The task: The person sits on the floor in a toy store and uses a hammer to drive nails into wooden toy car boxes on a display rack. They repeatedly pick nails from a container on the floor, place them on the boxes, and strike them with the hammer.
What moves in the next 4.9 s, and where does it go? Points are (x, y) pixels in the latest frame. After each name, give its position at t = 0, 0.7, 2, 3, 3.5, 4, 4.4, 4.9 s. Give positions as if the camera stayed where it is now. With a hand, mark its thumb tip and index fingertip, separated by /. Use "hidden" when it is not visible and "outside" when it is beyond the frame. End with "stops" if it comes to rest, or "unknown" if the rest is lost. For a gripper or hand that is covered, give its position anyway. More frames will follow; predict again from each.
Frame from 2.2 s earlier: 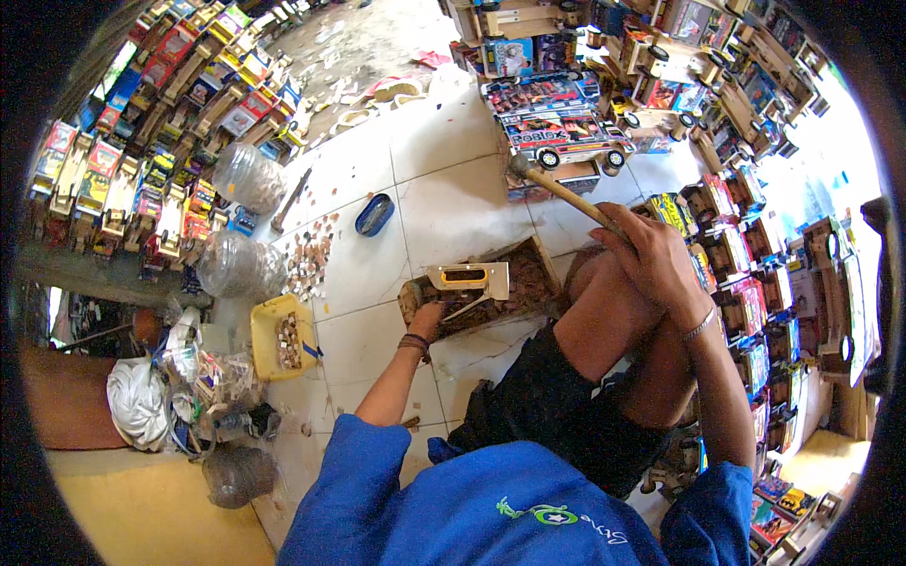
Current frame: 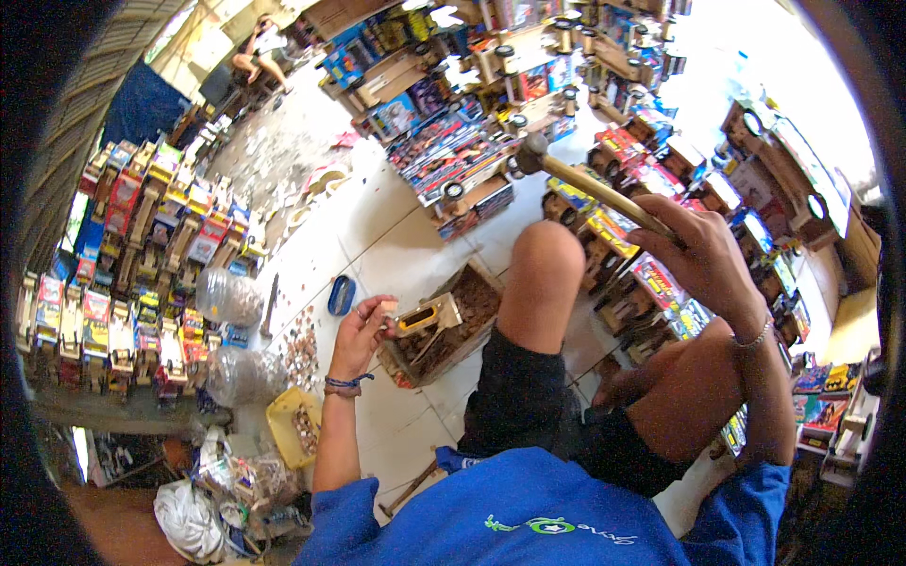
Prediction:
wooden-handled hammer: (595, 190) (730, 196) (713, 295) (681, 339) (683, 325) stops
small wooden piece with nail: (388, 306) (705, 222) (679, 296) (674, 296) hidden hidden hidden hidden
left hand: (381, 313)/(389, 305) (699, 210)/(699, 213) (681, 293)/(674, 288) (676, 292)/(669, 287) stops
right hand: (636, 241)/(637, 211) (715, 225)/(713, 233) (695, 303)/(688, 310) (671, 365)/(683, 353) (673, 361)/(692, 338) stops

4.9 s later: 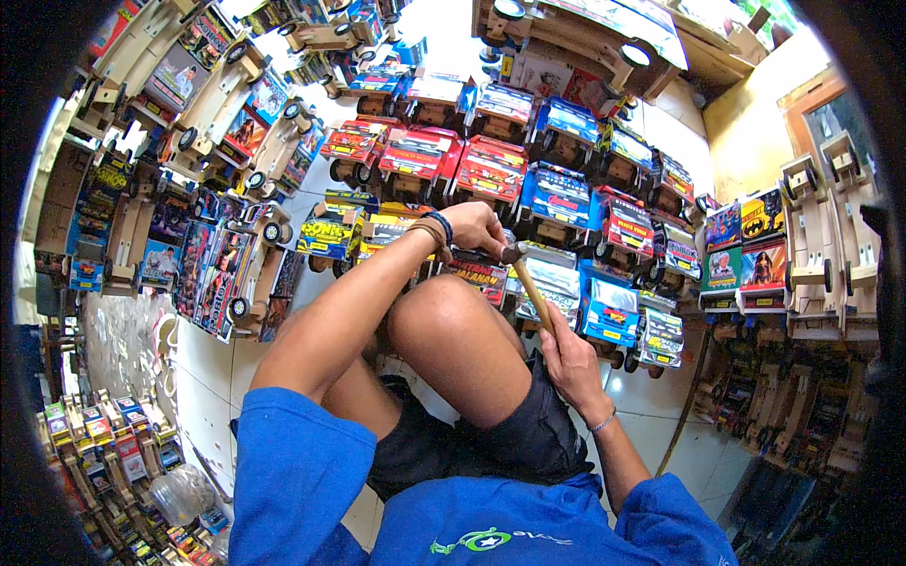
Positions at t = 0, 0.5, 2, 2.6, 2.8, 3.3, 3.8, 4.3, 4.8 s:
wooden-handled hammer: (532, 291) (525, 292) (531, 286) (574, 290) (595, 307) (601, 328) stops
small wooden piece with nail: hidden hidden hidden (528, 209) (563, 241) (566, 266) (583, 283) (574, 291) (576, 291)
left hand: (500, 257)/(498, 250) (504, 256)/(500, 249) (501, 247)/(503, 243) (530, 202)/(530, 198) (563, 231)/(562, 231) (563, 266)/(561, 268) (587, 277)/(565, 275) (580, 288)/(569, 285) (581, 288)/(569, 286)
right hand: (544, 335)/(552, 299) (540, 336)/(546, 295) (549, 332)/(554, 290) (578, 337)/(591, 299) (594, 353)/(610, 316) (600, 368)/(614, 336) stops

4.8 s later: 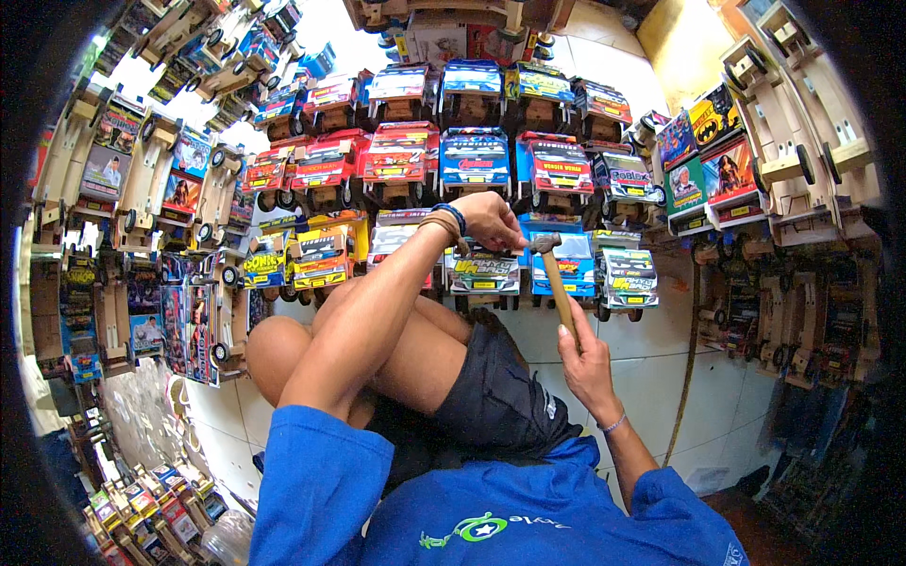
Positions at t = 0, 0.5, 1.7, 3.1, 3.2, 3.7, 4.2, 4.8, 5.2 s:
wooden-handled hammer: (558, 287) (552, 286) (537, 283) (536, 281) (547, 272) (533, 285) (548, 279) (578, 251) (416, 306)
left hand: (525, 246)/(515, 247) (523, 243)/(515, 244) (526, 245)/(514, 245) (523, 245)/(517, 245) (519, 247)/(513, 244) (521, 245)/(519, 244) (525, 246)/(521, 245) (518, 223)/(508, 219) (254, 292)/(278, 266)
right hand: (564, 330)/(571, 294) (562, 328)/(567, 289) (552, 326)/(555, 284) (558, 326)/(559, 282) (561, 325)/(566, 280) (558, 328)/(557, 284) (560, 327)/(560, 284) (571, 299)/(581, 268) (449, 354)/(443, 305)

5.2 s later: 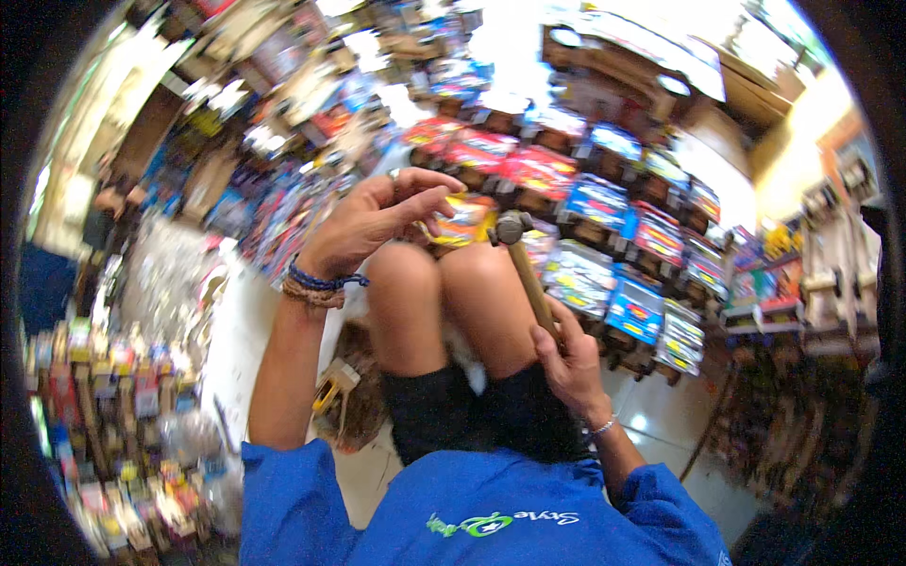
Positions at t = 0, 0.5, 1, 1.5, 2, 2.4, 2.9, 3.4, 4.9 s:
wooden-handled hammer: (531, 283) (438, 331) (434, 338) (436, 341) (433, 344) (431, 345) (429, 344) (447, 274) (585, 260)
small wooden piece with nail: hidden hidden hidden hidden hidden hidden hidden (335, 305) (551, 247)
left hand: (427, 202)/(448, 198) (341, 409)/(342, 415) (393, 340)/(384, 335) (395, 337)/(383, 334) (381, 340)/(378, 338) (378, 339)/(374, 338) (368, 346)/(365, 345) (340, 311)/(335, 295) (540, 241)/(544, 235)
right hand: (540, 331)/(551, 291) (469, 367)/(452, 331) (461, 369)/(442, 334) (463, 376)/(446, 334) (462, 377)/(442, 336) (460, 378)/(440, 338) (457, 376)/(439, 338) (447, 341)/(448, 303) (550, 278)/(547, 275)

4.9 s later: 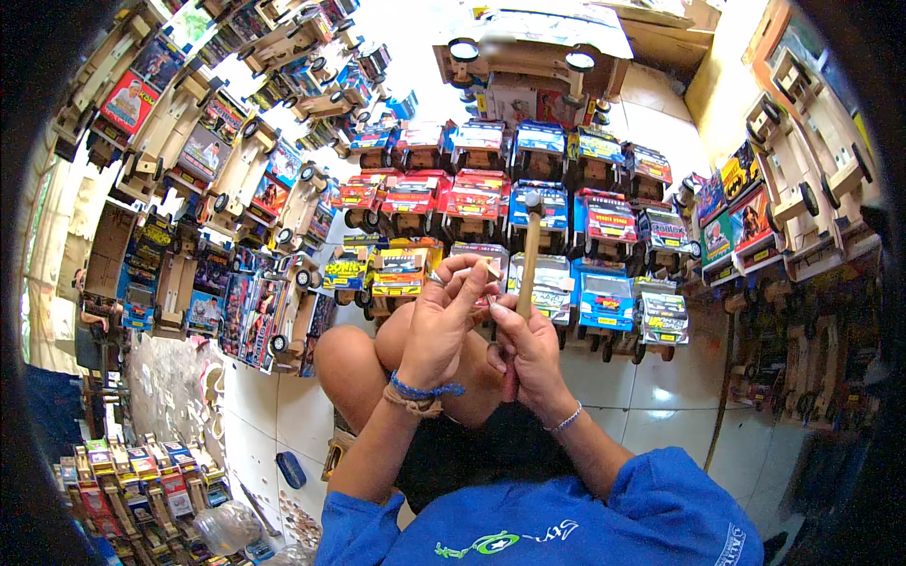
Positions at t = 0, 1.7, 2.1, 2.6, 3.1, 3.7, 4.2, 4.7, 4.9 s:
wooden-handled hammer: (528, 276) (514, 293) (513, 292) (504, 288) (502, 284) (502, 290) (498, 292) (488, 283) (487, 294)
small wooden piece with nail: (490, 275) (459, 260) (459, 258) (459, 257) (459, 256) (459, 255) (459, 255) hidden hidden
left hand: (475, 273)/(480, 264) (460, 259)/(451, 259) stops
right hand: (496, 306)/(495, 302) (521, 326)/(526, 305) (520, 324)/(524, 302) (520, 324)/(519, 293) (520, 319)/(517, 285) (521, 325)/(517, 291) (517, 325)/(513, 288) (511, 327)/(507, 288) (512, 328)/(506, 289)

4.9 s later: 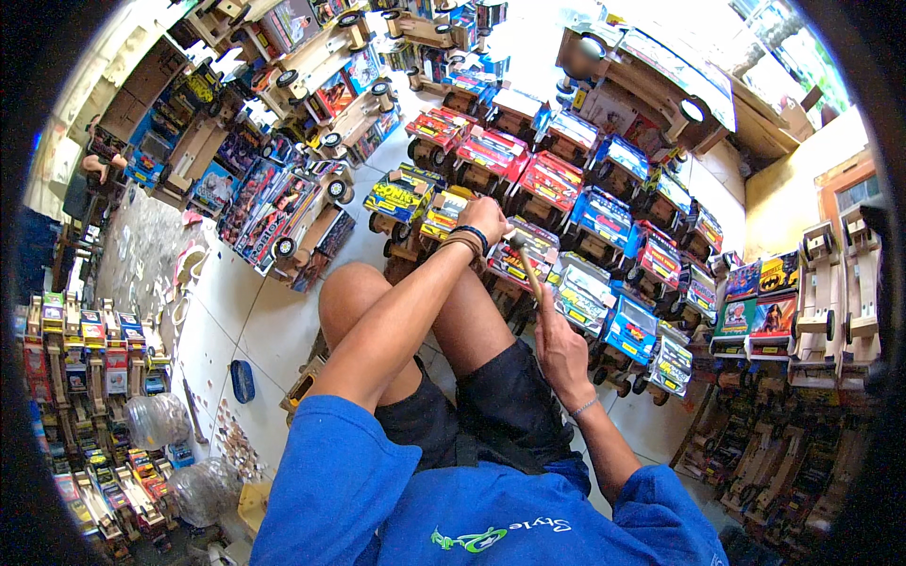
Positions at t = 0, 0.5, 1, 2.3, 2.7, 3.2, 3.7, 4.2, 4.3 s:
wooden-handled hammer: (532, 277) (554, 272) (618, 309) (610, 320) (609, 321) (602, 321) (588, 324) (595, 322) (598, 319)
small wooden piece with nail: hidden hidden (561, 259) (564, 277) stops
left hand: (511, 228)/(502, 227) (512, 229)/(503, 225) (560, 261)/(559, 257) (567, 272)/(560, 269) stops
right hand: (541, 320)/(554, 281) (555, 316)/(572, 280) (608, 347)/(629, 317) (601, 354)/(622, 325) (599, 355)/(619, 326) (596, 357)/(615, 325) (589, 367)/(604, 332) (591, 361)/(611, 329) (592, 361)/(613, 329)

